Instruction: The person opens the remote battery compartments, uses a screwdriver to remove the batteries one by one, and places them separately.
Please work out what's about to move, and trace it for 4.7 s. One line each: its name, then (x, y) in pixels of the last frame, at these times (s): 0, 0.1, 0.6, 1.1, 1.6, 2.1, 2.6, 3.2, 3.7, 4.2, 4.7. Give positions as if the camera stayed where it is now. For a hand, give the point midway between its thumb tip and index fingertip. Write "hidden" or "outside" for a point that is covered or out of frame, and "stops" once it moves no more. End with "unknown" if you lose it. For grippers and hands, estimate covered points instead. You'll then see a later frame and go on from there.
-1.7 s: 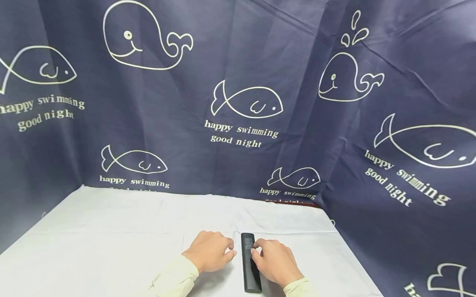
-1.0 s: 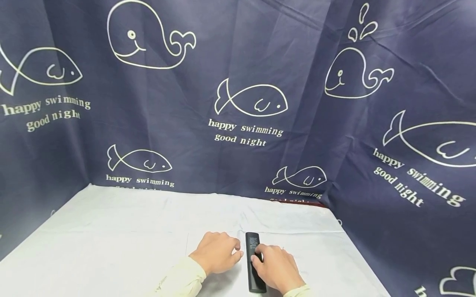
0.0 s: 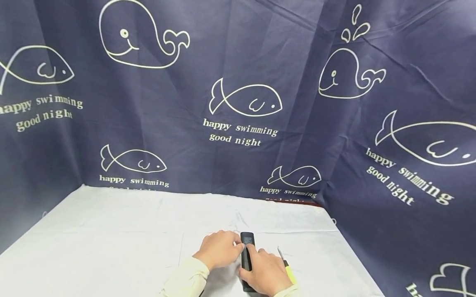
black remote control: (248, 259) (248, 259) (248, 255) (249, 247) (248, 243) (244, 243) (242, 242) (236, 245) (233, 245) (232, 244) (229, 243)
left hand: (247, 249) (248, 248) (247, 239) (246, 233) (245, 229) (242, 224) (243, 226) (240, 224) (236, 221) (234, 220) (232, 218)
right hand: (247, 260) (247, 260) (248, 256) (251, 248) (249, 244) (245, 243) (243, 243) (237, 246) (234, 245) (232, 245) (236, 238)

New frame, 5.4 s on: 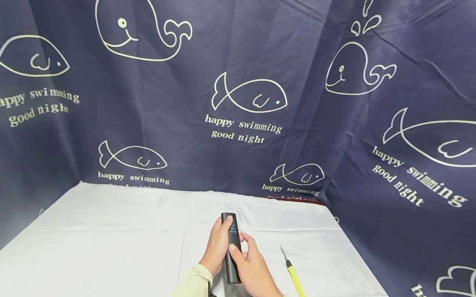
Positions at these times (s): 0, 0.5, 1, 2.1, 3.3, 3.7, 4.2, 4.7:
black remote control: (233, 244) (234, 245) (234, 243) (235, 245) (235, 245) (233, 245) (227, 241) (225, 238)
left hand: (236, 218) (237, 218) (236, 218) (237, 219) (236, 218) (235, 217) (227, 217) (222, 216)
right hand: (241, 239) (240, 239) (241, 238) (236, 240) (233, 248) (230, 250) (228, 250) (228, 253)

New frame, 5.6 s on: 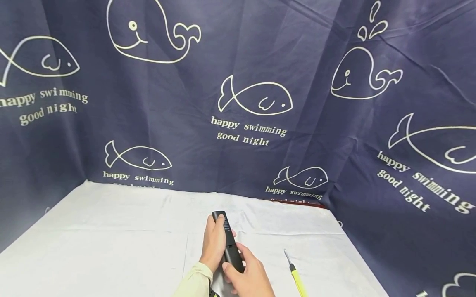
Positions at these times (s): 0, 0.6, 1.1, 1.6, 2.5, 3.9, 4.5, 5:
black battery cover: (235, 260) (235, 260) (235, 260) (242, 261) (269, 281) (270, 294) stops
right hand: (234, 254) (234, 254) (234, 254) (241, 254) (269, 284) (268, 287) (281, 271) (291, 268)

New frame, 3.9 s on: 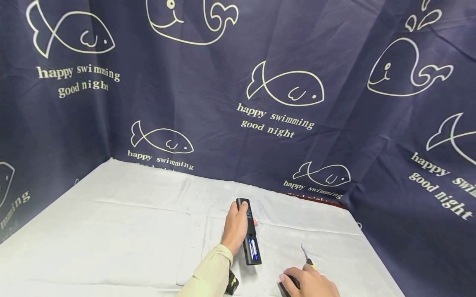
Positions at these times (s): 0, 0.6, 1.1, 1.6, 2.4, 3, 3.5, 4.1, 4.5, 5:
yellow and black screwdriver: (309, 263) (309, 263) (310, 265) (310, 266) (312, 269) (313, 270) (311, 268) (307, 270) (305, 268) (298, 267)
right hand: (286, 280) (300, 265) (310, 264) (315, 268) (319, 277) (319, 278) (315, 272) (310, 274) (308, 272) (302, 272)

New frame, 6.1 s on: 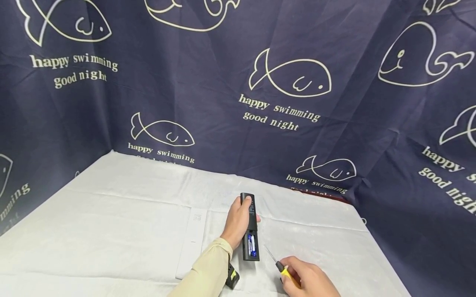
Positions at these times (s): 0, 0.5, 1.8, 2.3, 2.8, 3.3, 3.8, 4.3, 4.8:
yellow and black screwdriver: (286, 271) (285, 272) (281, 268) (280, 269) (280, 268) (279, 268) (280, 266) (280, 266) (285, 261)
left hand: (255, 200) (256, 201) (260, 205) (263, 208) (264, 210) (262, 209) (260, 208) stops
right hand: (285, 275) (283, 275) (280, 268) (279, 269) (281, 270) (281, 269) (281, 267) (282, 266) (288, 263)

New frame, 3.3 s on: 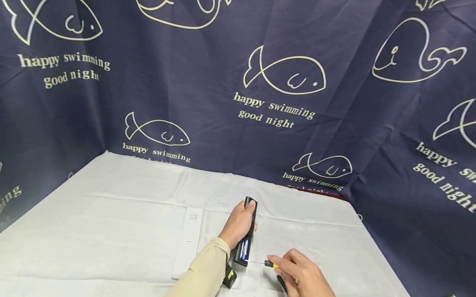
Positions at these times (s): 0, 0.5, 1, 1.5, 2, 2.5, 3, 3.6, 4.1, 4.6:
blue and white battery: (246, 249) (246, 248) (245, 247) (247, 245) (247, 246) (246, 247) (247, 248) (249, 259) (257, 273) (257, 273)

